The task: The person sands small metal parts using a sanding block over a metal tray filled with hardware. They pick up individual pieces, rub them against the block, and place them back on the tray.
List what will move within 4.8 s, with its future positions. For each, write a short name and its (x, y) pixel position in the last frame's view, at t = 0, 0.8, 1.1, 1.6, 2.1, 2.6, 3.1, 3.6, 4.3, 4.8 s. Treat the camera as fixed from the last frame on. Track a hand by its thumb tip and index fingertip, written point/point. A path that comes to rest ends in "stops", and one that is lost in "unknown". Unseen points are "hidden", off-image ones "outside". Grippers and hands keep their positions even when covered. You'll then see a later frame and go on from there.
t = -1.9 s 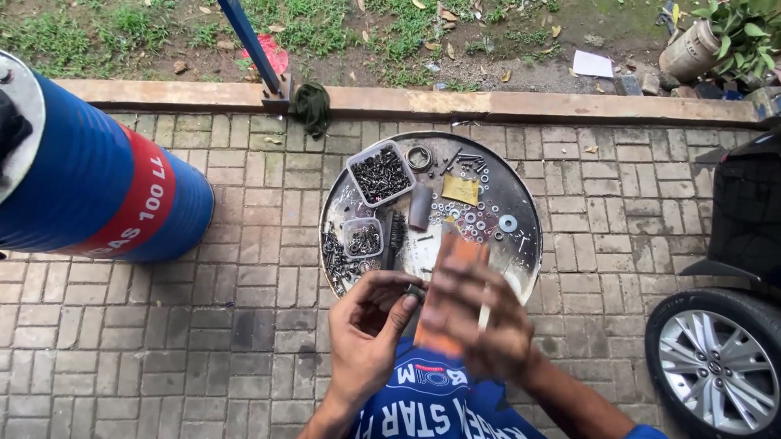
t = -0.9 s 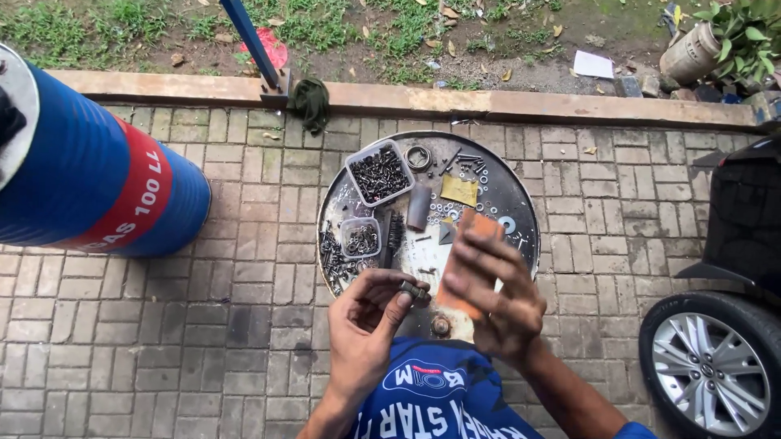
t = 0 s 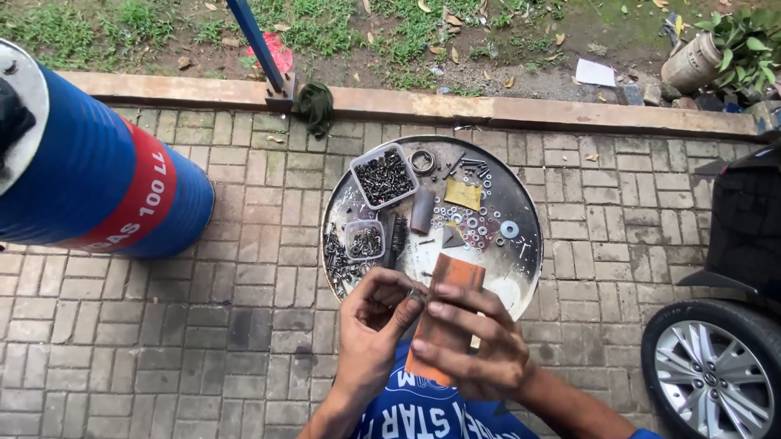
orange sanding block: (445, 318) (456, 291) (473, 252) (452, 287) (451, 283) (441, 289) (436, 273) (445, 271) (442, 294) (462, 292)
small dark metal part: (417, 295) (417, 298) (417, 304) (410, 296) (407, 292) (406, 288) (405, 281) (395, 272) (409, 313) (425, 314)
left hand: (421, 301)/(412, 292) (419, 302)/(413, 294) (413, 305)/(415, 295) (410, 302)/(411, 292) (406, 299)/(407, 290) (405, 296)/(408, 286) (402, 287)/(407, 276) (387, 276)/(391, 256) (413, 317)/(417, 310) (428, 318)/(433, 313)
right hand: (443, 352)/(425, 336) (434, 359)/(424, 332) (478, 287)/(457, 264) (414, 346)/(419, 327) (423, 334)/(416, 323) (423, 329)/(414, 320) (422, 321)/(415, 301) (443, 285)/(435, 263) (449, 349)/(420, 326) (462, 352)/(436, 324)

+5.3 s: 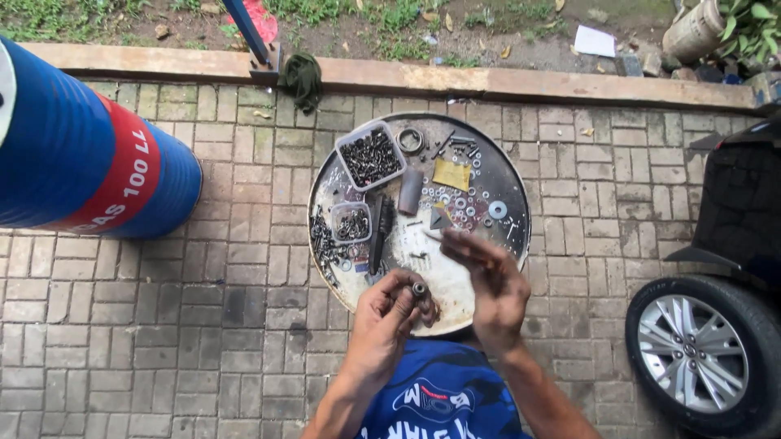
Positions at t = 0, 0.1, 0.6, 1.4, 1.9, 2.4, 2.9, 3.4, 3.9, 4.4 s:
orange sanding block: (470, 254) (456, 268) (459, 270) (472, 231) (493, 219) (482, 227) (465, 238) (418, 269) (439, 260) (441, 265)
small dark metal part: (419, 290) (424, 284) (423, 283) (432, 267) (434, 265) (424, 271) (412, 279) hidden hidden hidden
left hand: (414, 290)/(423, 287) (418, 288)/(426, 284) (420, 285)/(422, 281) (430, 268)/(424, 261) (430, 266)/(427, 259) (417, 274)/(416, 267) (406, 276)/(405, 270) (405, 282)/(408, 280) (425, 290)/(432, 286) (440, 279)/(439, 269)
right hand: (471, 262)/(464, 236) (449, 277)/(446, 255) (447, 298)/(447, 281) (459, 269)/(459, 253) (456, 266)/(456, 256) (443, 276)/(441, 268) (426, 283)/(425, 275) (411, 316)/(397, 296) (437, 313)/(416, 298) (451, 295)/(433, 283)

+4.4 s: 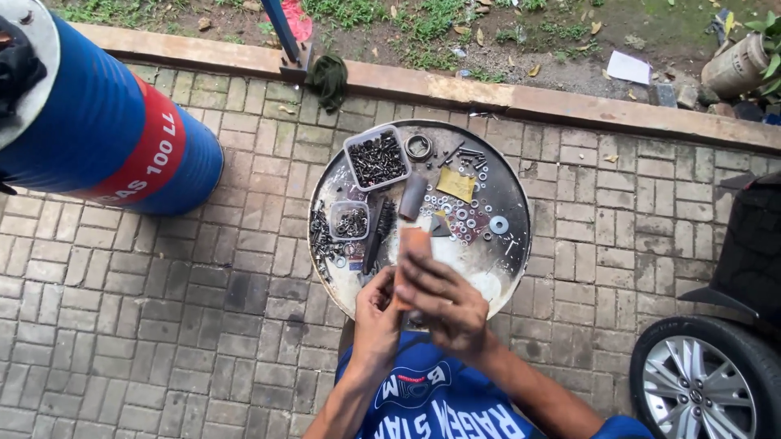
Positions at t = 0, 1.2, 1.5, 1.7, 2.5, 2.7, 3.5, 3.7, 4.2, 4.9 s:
orange sanding block: (412, 270) (460, 285) (459, 288) (459, 286) (462, 283) (462, 283) (461, 281) (462, 285) (462, 287) (473, 268)
small dark metal part: hidden hidden hidden hidden hidden hidden hidden hidden (397, 166) (435, 285)
left hand: (412, 284)/(416, 275) (321, 196)/(315, 193) (355, 182)/(353, 178) (408, 168)/(401, 169) (392, 158)/(372, 140) (396, 145)/(376, 137) (372, 134)/(369, 135) (371, 130)/(373, 130) (393, 166)/(397, 160) (433, 290)/(433, 275)
right hand: (418, 301)/(401, 286) (459, 273)/(467, 265) (459, 275)/(466, 266) (459, 274)/(468, 266) (463, 269)/(469, 263) (462, 269)/(469, 264) (463, 268)/(468, 264) (464, 269)/(468, 265) (467, 269)/(473, 270) (471, 264)/(509, 221)

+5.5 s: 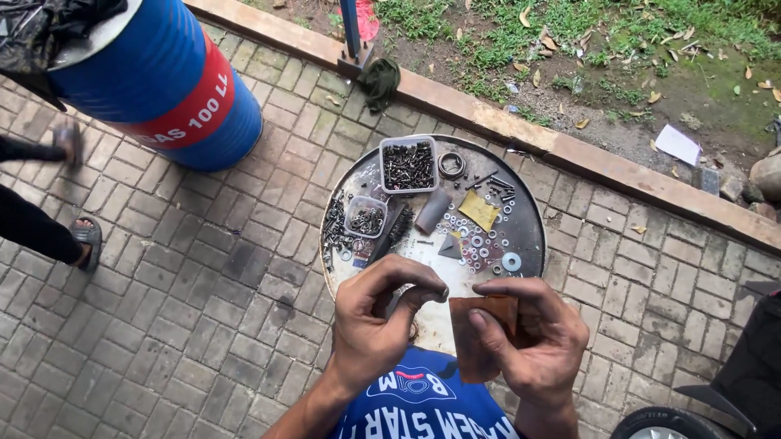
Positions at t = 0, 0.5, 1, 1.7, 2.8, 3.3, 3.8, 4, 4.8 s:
orange sanding block: (483, 337) (481, 321) (479, 339) (477, 352) (481, 355) (483, 354) (482, 349) (478, 346) (481, 352)
small dark metal part: (442, 294) (442, 281) (439, 299) (438, 312) (444, 313) (445, 314) (444, 308) stops
left hand: (424, 286)/(437, 288) (418, 274)/(439, 278) (415, 289)/(435, 295) (413, 301)/(432, 306) (408, 305)/(439, 309) (410, 305)/(441, 312) (429, 295)/(436, 301) (424, 292)/(436, 299) (408, 303)/(441, 302)
right hand: (472, 315)/(485, 290) (467, 301)/(480, 278) (466, 315)/(478, 294) (463, 328)/(477, 308) (468, 329)/(481, 311) (469, 324)/(485, 315) (466, 321)/(483, 315) stops

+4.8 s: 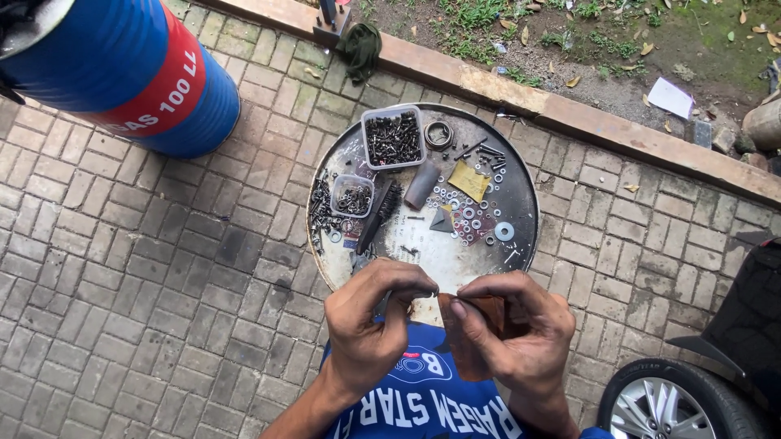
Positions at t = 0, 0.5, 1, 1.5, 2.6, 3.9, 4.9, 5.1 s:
orange sanding block: (472, 335) (478, 335) (475, 335) (479, 336) (478, 343) (477, 341) (477, 346) (487, 342)
small dark metal part: (433, 291) (438, 294) (441, 291) (445, 295) (446, 302) (438, 292) (445, 304) (443, 296)
left hand: (393, 290)/(428, 288) (407, 288)/(430, 289) (423, 281)/(431, 285) (411, 287)/(438, 289) (407, 292)/(440, 297) (416, 280)/(427, 288) stops
right hand: (453, 304)/(468, 295) (453, 306)/(460, 300) (450, 306)/(457, 295) (450, 305)/(457, 296) (449, 312)/(456, 303) (459, 305)/(468, 297) (447, 313)/(453, 302) (471, 301)/(480, 295)

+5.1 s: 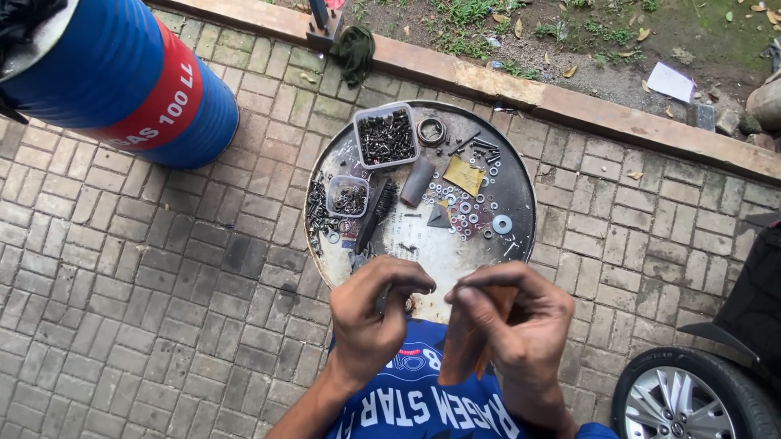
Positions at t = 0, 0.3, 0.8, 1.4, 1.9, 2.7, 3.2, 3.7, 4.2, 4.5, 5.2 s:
orange sanding block: (475, 332) (483, 298) (459, 298) (412, 252) (392, 280) (407, 274) (412, 272) (425, 282) (433, 272) (441, 270) (424, 305)
small dark metal part: (430, 289) (410, 277) (401, 271) (393, 256) hidden hidden hidden hidden (397, 256) (398, 257) hidden
left hand: (401, 279)/(423, 282) (411, 275)/(412, 270) (399, 273)/(401, 264) (391, 249)/(397, 250) (399, 252)/(402, 256) (394, 258)/(398, 261) (398, 263)/(407, 260) (398, 284)/(406, 283) (392, 260)/(397, 265) (395, 262)/(400, 263) (414, 279)/(419, 281)
right hand: (458, 292)/(466, 286) (482, 266)/(488, 257) (458, 276)/(463, 246) (401, 270)/(391, 242) (407, 301)/(374, 271) (406, 304)/(383, 283) (406, 317)/(388, 293) (417, 318)/(405, 289) (439, 288)/(420, 262) (435, 281)/(429, 252) (431, 345)/(394, 314)

